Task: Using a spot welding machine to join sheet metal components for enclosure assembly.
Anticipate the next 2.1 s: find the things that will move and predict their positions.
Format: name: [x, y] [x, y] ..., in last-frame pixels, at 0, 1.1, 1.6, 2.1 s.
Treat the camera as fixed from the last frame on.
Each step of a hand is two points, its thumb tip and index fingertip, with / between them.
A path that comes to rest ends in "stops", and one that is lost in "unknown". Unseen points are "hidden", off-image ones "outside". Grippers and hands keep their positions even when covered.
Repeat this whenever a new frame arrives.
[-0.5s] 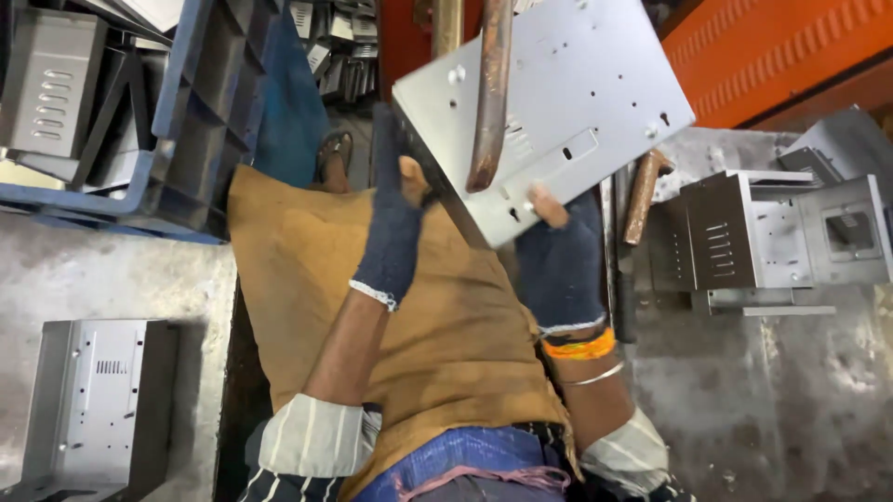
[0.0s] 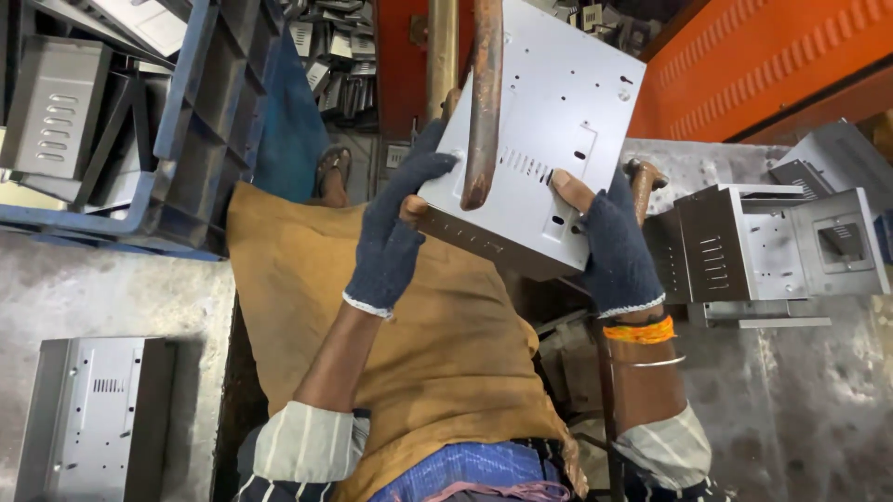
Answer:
grey sheet metal enclosure with vent slots: [530, 139] [535, 122] [524, 105] [473, 109]
left hand: [415, 215]/[445, 162] [488, 238]/[457, 171] [467, 243]/[450, 183] [410, 239]/[385, 181]
right hand: [563, 178]/[563, 151] [588, 146]/[575, 115] [580, 137]/[560, 107] [533, 148]/[523, 107]

